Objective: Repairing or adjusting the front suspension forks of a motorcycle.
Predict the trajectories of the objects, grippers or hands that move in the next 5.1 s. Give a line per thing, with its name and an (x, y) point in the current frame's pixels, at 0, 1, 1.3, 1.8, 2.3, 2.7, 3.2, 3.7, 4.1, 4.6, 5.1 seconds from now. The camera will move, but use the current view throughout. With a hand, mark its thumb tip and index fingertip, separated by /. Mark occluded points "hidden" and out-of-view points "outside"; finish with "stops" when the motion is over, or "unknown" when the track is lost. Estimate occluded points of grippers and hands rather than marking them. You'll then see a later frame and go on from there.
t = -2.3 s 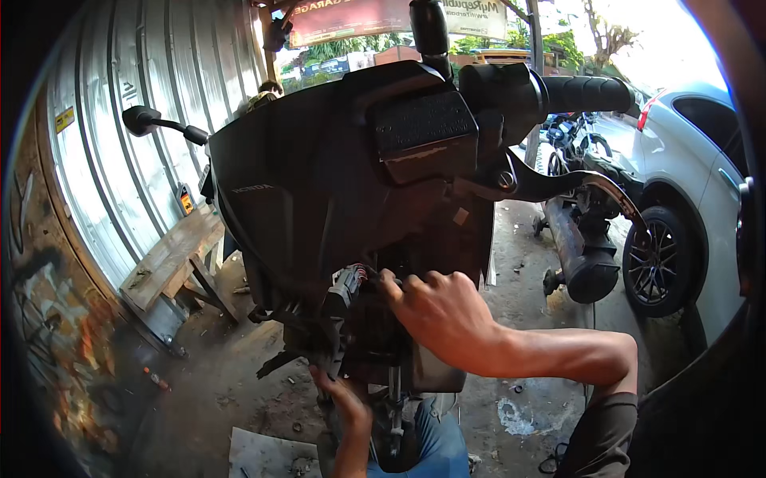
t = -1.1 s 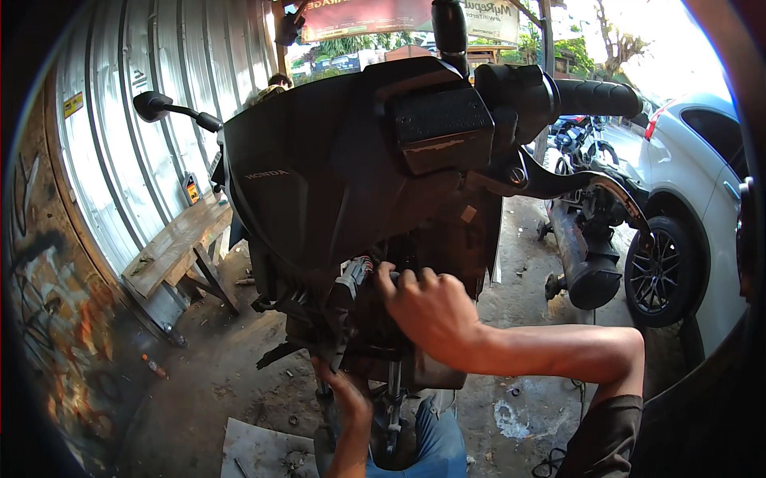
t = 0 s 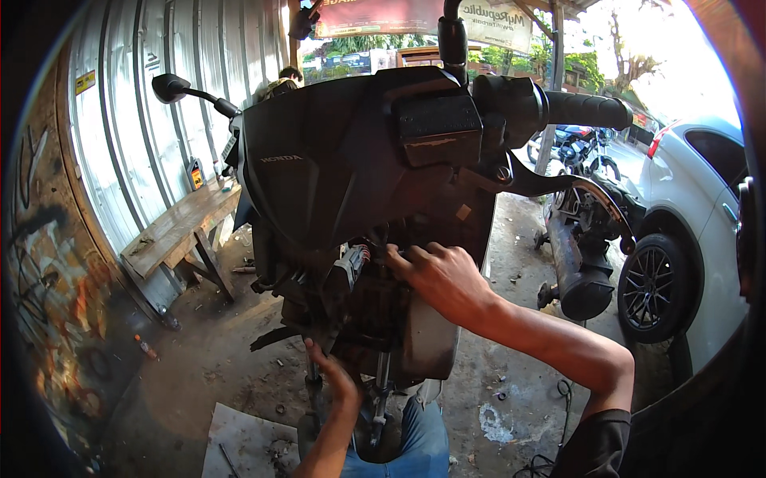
metal screwdriver: (385, 253) hidden hidden hidden hidden hidden hidden hidden hidden (501, 354) (409, 406)
left hand: (307, 349)/(318, 337) (304, 341)/(333, 316) (305, 341)/(344, 319) (299, 342)/(336, 323) (311, 348)/(320, 346) (308, 349)/(318, 350) (307, 352)/(315, 350) (306, 353)/(318, 357) (307, 347)/(316, 346) stops
right hand: (416, 273)/(397, 245) (389, 267)/(398, 246) (390, 266)/(394, 242) (389, 263)/(396, 242) (397, 267)/(399, 244) (399, 262)/(397, 239) (395, 249)/(403, 241) (395, 247)/(404, 240) (391, 252)/(401, 243) (520, 373)/(512, 375) (404, 411)/(401, 413)

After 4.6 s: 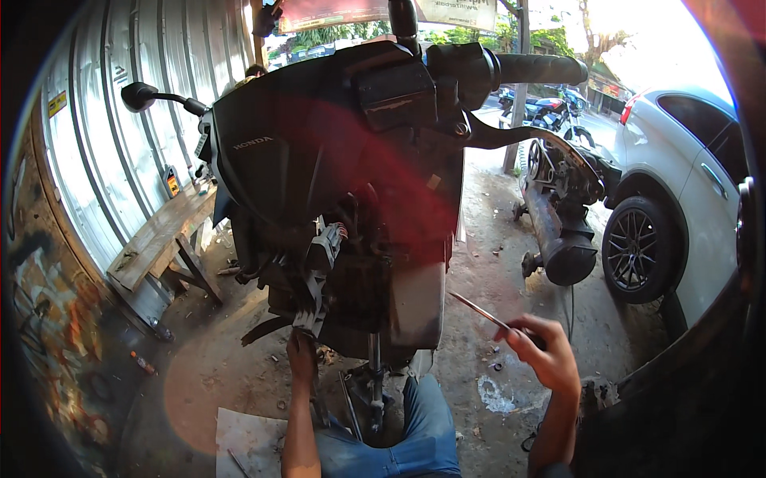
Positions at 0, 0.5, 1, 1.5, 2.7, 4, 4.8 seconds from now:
front suspension fork assembly: (343, 362) (342, 364) (348, 364) (349, 364) (349, 363) (361, 387) hidden
metal screwdriver: (488, 315) (406, 384) (398, 389) (399, 388) hidden hidden hidden
left hand: (299, 334)/(308, 337) (297, 334)/(305, 338) (323, 382)/(320, 378) (323, 379)/(320, 380) (321, 383)/(319, 376) outside (477, 458)/(460, 460)
right hand: (510, 332)/(503, 336) (401, 390)/(399, 392) (392, 395)/(398, 395) (392, 393)/(400, 392) (442, 407)/(441, 412) (676, 427)/(661, 437) (674, 90)/(646, 106)

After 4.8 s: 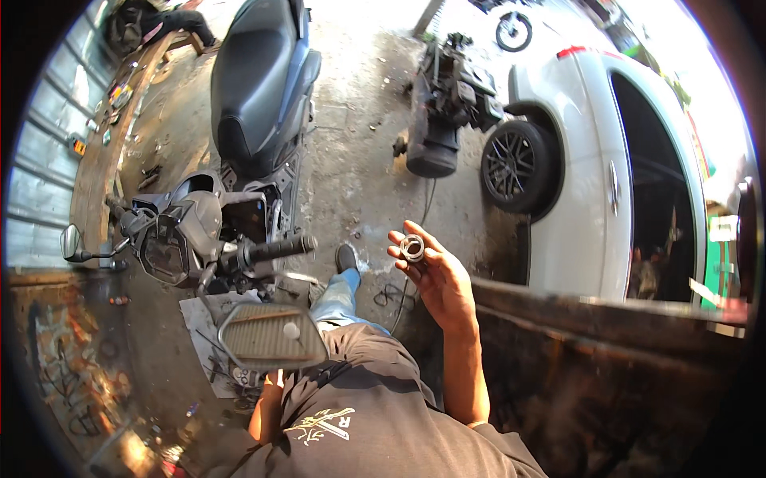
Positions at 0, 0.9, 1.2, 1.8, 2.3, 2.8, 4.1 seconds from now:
silver steering ring nut: (412, 247) (331, 87) (322, 96) (256, 165) (249, 188) (203, 188) hidden
left hand: (308, 327)/(304, 324) (357, 235)/(356, 237) (327, 137)/(346, 129) (259, 176)/(263, 181) (253, 197)/(262, 201) (267, 223)/(271, 230) (300, 260)/(309, 266)
right hand: (432, 251)/(409, 226) (333, 84)/(329, 92) (323, 93)/(317, 96) (248, 145)/(252, 158) (240, 177)/(242, 184) (203, 181)/(201, 185) (215, 209)/(216, 209)

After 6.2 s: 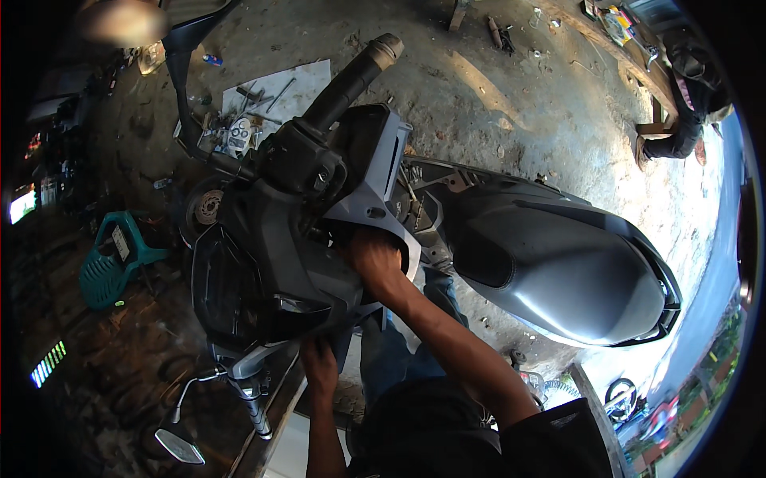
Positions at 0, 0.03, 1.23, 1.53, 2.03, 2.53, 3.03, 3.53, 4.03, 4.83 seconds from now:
left hand: (322, 338)/(319, 332) (323, 338)/(319, 332) (317, 381)/(316, 376) (341, 380)/(343, 378) (351, 364)/(352, 360) (359, 358)/(356, 354) (372, 353)/(363, 346) (377, 357)/(372, 349) (379, 350)/(376, 342) (376, 332)/(374, 326)
right hand: (337, 253)/(357, 242) (338, 254)/(357, 242) (363, 248)/(347, 230) (361, 244)/(346, 225) (367, 241)/(353, 228) (363, 238)/(356, 226) (371, 233)/(368, 227) (370, 228)/(367, 215) (364, 225)/(364, 212) (369, 225)/(362, 198)

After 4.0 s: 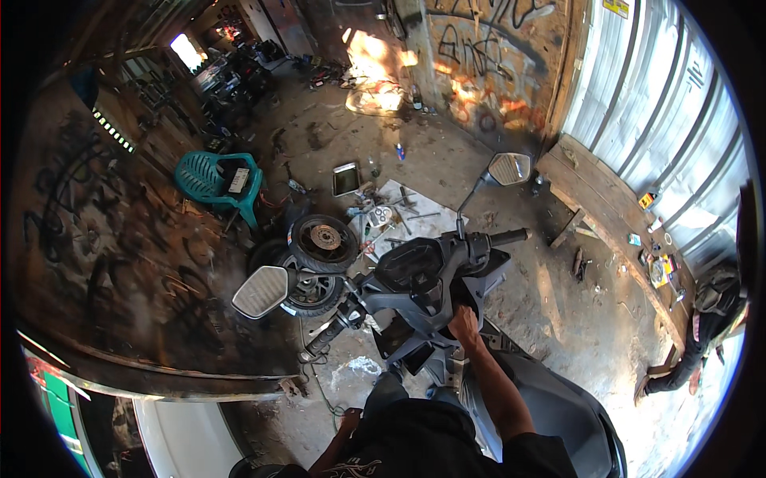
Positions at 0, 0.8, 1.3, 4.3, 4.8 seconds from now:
right hand: (450, 312)/(452, 307) (450, 316)/(456, 300) (446, 321)/(453, 295) (433, 313)/(435, 308) (434, 314)/(436, 310)

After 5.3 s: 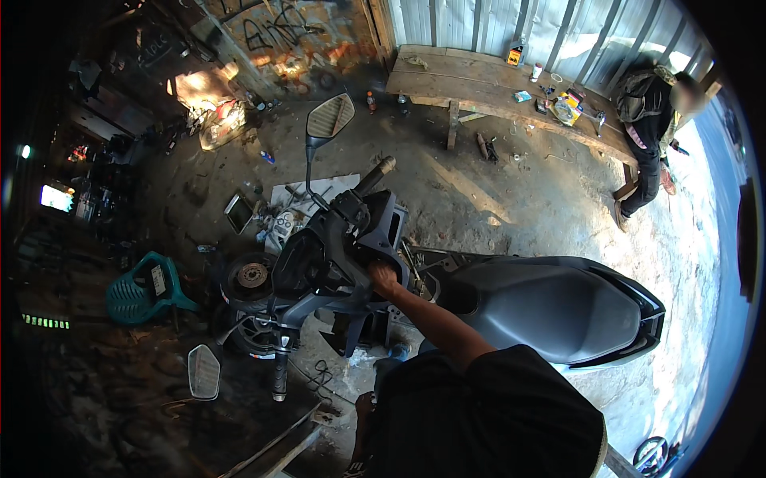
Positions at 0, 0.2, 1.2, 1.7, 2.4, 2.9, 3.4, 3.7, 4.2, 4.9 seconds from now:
left hand: (377, 403)/(373, 390) (377, 398)/(374, 386) (382, 403)/(379, 394) (388, 404)/(382, 396) (377, 394)/(379, 392) (381, 397)/(383, 393) (381, 396)/(382, 392) (383, 396)/(385, 392) (380, 384)/(379, 384) (319, 418)/(321, 419)
right hand: (376, 277)/(374, 268) (375, 280)/(373, 271) (377, 276)/(376, 269) (373, 276)/(377, 272) (378, 278)/(378, 270) (379, 277)/(379, 269) (378, 273)/(381, 269) (379, 271)/(385, 265) (438, 238)/(431, 227) (436, 251)/(430, 240)

